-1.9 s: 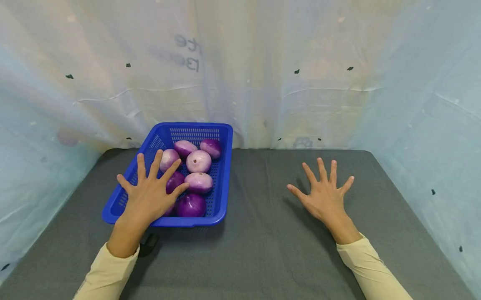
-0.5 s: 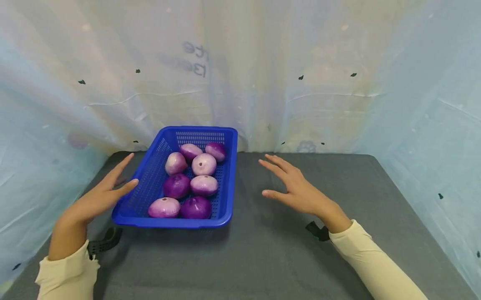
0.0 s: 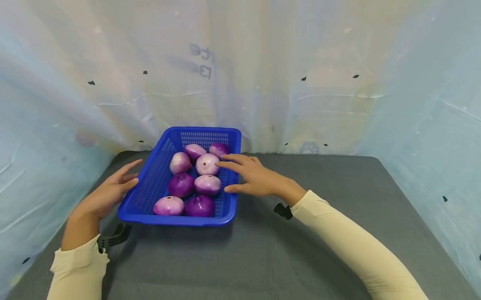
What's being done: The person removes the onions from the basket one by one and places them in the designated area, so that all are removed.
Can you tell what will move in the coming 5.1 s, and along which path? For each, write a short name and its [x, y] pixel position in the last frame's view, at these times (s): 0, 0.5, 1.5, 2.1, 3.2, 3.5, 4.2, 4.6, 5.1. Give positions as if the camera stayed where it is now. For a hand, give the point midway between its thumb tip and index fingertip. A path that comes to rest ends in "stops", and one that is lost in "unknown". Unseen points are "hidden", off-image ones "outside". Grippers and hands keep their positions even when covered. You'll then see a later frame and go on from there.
purple peeled onion: [207, 185] [207, 185] [206, 182] [213, 185] [231, 166] [239, 161] [259, 158] [262, 163] [263, 165]
right hand: [216, 178] [200, 186] [199, 183] [205, 186] [225, 166] [235, 161] [254, 156] [259, 161] [260, 164]

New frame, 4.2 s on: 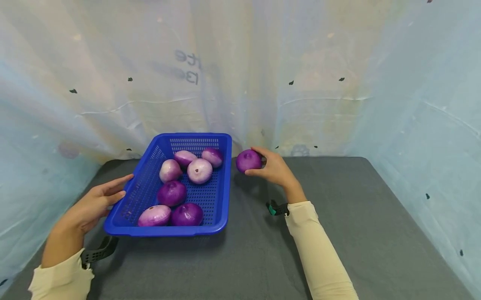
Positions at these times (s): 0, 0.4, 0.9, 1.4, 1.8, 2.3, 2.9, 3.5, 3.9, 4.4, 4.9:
right hand: [245, 160] [249, 165] [251, 168] [251, 168] [251, 168] [247, 161] [211, 172] [182, 201] [180, 215] [182, 218] [186, 219]

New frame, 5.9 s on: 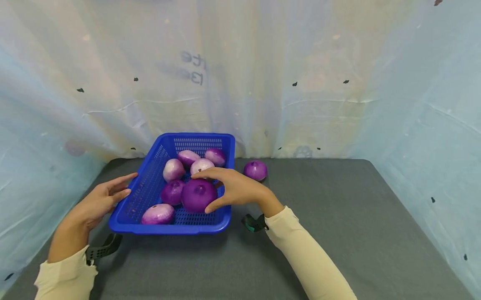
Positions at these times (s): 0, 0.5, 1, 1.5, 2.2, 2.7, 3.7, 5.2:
purple peeled onion: [199, 195] [222, 179] [242, 167] [268, 159] [285, 168] stops
right hand: [194, 195] [217, 179] [238, 166] [264, 159] [282, 166] [284, 168] [286, 167] [188, 180]

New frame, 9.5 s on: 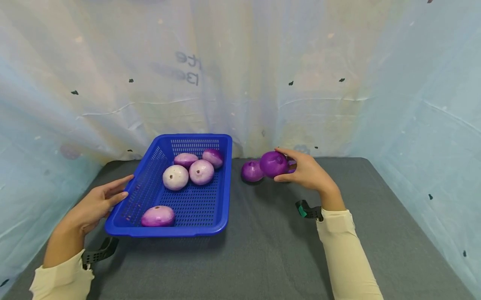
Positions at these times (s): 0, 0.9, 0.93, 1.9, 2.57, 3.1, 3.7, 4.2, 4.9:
purple peeled onion: [274, 164] [305, 159] [306, 159] [314, 168] [315, 171] stops
right hand: [272, 164] [304, 158] [305, 158] [313, 167] [313, 168] [314, 169] [301, 162] [286, 157] [167, 197]

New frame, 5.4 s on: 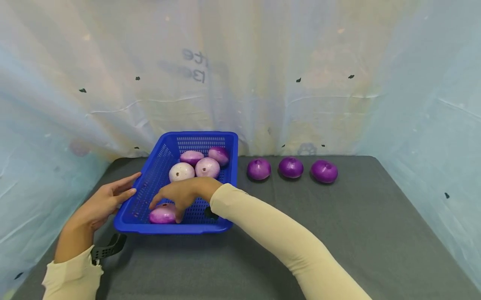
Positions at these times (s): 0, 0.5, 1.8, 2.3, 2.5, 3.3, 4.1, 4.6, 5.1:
purple peeled onion: [164, 214] [171, 212] [191, 195] [212, 186] [231, 183] [277, 171] [314, 159] [341, 159] [350, 163]
right hand: [157, 217] [162, 216] [186, 197] [206, 187] [225, 184] [275, 173] [312, 158] [338, 157] [349, 161]

